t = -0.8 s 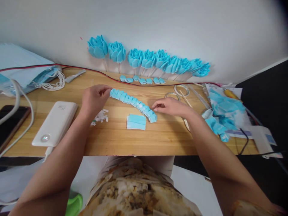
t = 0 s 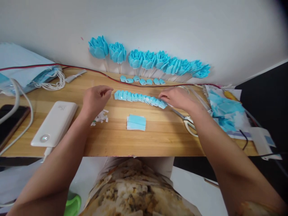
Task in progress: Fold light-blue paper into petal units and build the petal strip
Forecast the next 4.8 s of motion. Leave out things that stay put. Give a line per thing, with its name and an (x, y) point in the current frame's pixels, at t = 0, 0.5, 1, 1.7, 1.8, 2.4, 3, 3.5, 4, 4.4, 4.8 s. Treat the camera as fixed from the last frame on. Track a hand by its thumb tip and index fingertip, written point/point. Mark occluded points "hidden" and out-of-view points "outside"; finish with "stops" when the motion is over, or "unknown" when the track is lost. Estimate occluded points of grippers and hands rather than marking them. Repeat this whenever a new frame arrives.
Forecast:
light-blue paper rectangle: (136, 122) (136, 122) (135, 122) (154, 98) (153, 94) (146, 101) (148, 99) stops
small stack of white-blue paper rectangles: hidden hidden hidden (136, 123) (136, 123) (136, 123) (128, 113) (129, 102) (137, 100) (134, 93) (135, 97)
left hand: (109, 91)/(112, 91) (111, 91)/(114, 93) (123, 100)/(123, 105) (127, 117)/(128, 123) (127, 116)/(128, 122) (128, 117)/(128, 123) (132, 105)/(134, 105) (129, 100)/(129, 89) (138, 97)/(137, 96) (135, 90)/(135, 93) (135, 94)/(136, 97)
right hand: (163, 97)/(158, 99) (150, 110)/(147, 113) (140, 125)/(142, 122) (160, 101)/(159, 102) (159, 96)/(157, 99) (156, 104)/(151, 102) (136, 113)/(136, 113) (140, 101)/(137, 94) (141, 100)/(147, 106) (148, 98)/(145, 90) (144, 103)/(139, 101)

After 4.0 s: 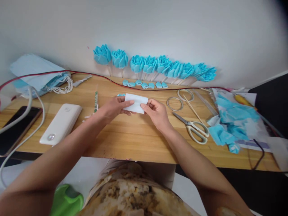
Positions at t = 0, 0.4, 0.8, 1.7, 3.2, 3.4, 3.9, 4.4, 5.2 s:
small stack of white-blue paper rectangles: (135, 104) (133, 96) (133, 99) (137, 98) (143, 95) (143, 95) (135, 115) stops
thin white tape roll: (175, 104) (175, 104) (175, 104) (175, 104) (175, 104) (175, 104) (175, 104) (175, 105) (158, 98)
left hand: (136, 101)/(137, 100) (134, 94)/(135, 97) (133, 98)/(135, 100) (135, 98)/(139, 102) (135, 104)/(136, 98) (131, 106)/(130, 108) (127, 99)/(126, 96) (133, 103)/(139, 91) (154, 101)/(151, 109)
right hand: (140, 104)/(146, 110) (147, 101)/(145, 94) (143, 106)/(138, 104) (143, 101)/(146, 108) (146, 99)/(148, 92) (147, 99)/(149, 91) (145, 111)/(144, 108) (179, 110)/(178, 112) (197, 133)/(193, 126)

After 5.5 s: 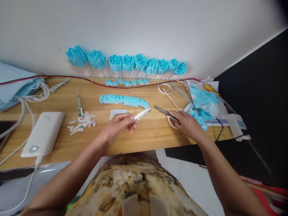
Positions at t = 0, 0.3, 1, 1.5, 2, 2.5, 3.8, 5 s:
white-handled scissors: (171, 116) (180, 129) (164, 149) (157, 130) (159, 125) (155, 133) (159, 128) (161, 133)
thin white tape roll: (142, 114) (144, 118) (146, 118) (150, 111) (150, 106) (150, 108) (146, 103) (143, 120)
left hand: (136, 116)/(136, 123) (139, 121)/(138, 129) (142, 123)/(143, 131) (147, 122)/(145, 127) (145, 116)/(144, 121) (143, 113)/(142, 116) (142, 111)/(140, 117) (141, 118)/(148, 107)
right hand: (175, 121)/(170, 113) (177, 140)/(170, 124) (171, 152)/(151, 148) (173, 133)/(142, 130) (169, 121)/(147, 125) (156, 141)/(142, 133) (162, 125)/(146, 127) (171, 131)/(150, 135)

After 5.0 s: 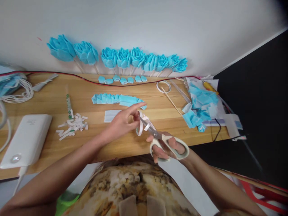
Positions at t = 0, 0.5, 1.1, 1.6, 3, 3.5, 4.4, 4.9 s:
white-handled scissors: (159, 137) (162, 139) (183, 132) (167, 122) (201, 117) (170, 125) (142, 126) (133, 130)
thin white tape roll: (140, 125) (139, 125) (150, 110) (147, 124) (164, 76) (159, 90) stops
left hand: (138, 121)/(145, 109) (145, 111)/(146, 116) (150, 98)/(150, 103) (152, 112)/(149, 116) (160, 84)/(154, 84) (134, 88)/(136, 83) (118, 125)/(123, 121) (113, 118)/(115, 118)
right hand: (171, 138)/(148, 141) (169, 140)/(149, 139) (194, 142)/(167, 126) (160, 130)/(160, 112) (226, 125)/(198, 115) (176, 127)/(169, 129) (153, 131)/(147, 125) (144, 138)/(134, 129)

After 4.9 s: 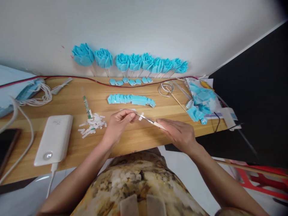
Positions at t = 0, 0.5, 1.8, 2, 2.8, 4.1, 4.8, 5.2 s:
white-handled scissors: (154, 123) (152, 131) (158, 128) (157, 128) (155, 126) (157, 123) (156, 127) (158, 121)
left hand: (137, 113)/(136, 114) (142, 118)/(140, 121) (150, 111)/(148, 118) (150, 111)/(148, 118) (146, 108)/(145, 115) stops
right hand: (162, 130)/(157, 121) (158, 121)/(149, 120) (154, 115)/(150, 117) (152, 115)/(148, 116) (152, 118)/(149, 119) (157, 114)/(153, 110) (151, 116)/(146, 116) (166, 113)/(161, 108)

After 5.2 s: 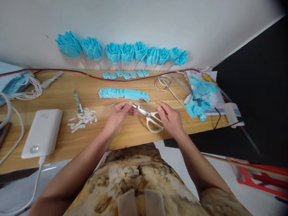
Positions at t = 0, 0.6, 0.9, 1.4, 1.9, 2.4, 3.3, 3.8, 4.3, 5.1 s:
small stack of white-blue paper rectangles: hidden hidden (121, 109) (121, 109) (119, 109) (118, 104) (116, 97) (116, 95) (119, 101) (118, 101)
white-handled scissors: (149, 116) (166, 112) (163, 116) stops
left hand: (135, 102)/(135, 108) (136, 101)/(137, 105) (129, 95)/(130, 99) (114, 94)/(111, 100) unknown
right hand: (158, 108)/(154, 102) (174, 102)/(170, 100) (167, 106)/(165, 102) (142, 110)/(138, 108) (125, 105)/(123, 105) (124, 100)/(122, 97) (123, 99)/(124, 101) (124, 98)/(124, 94) (124, 97)/(124, 100) (138, 84)/(139, 92)

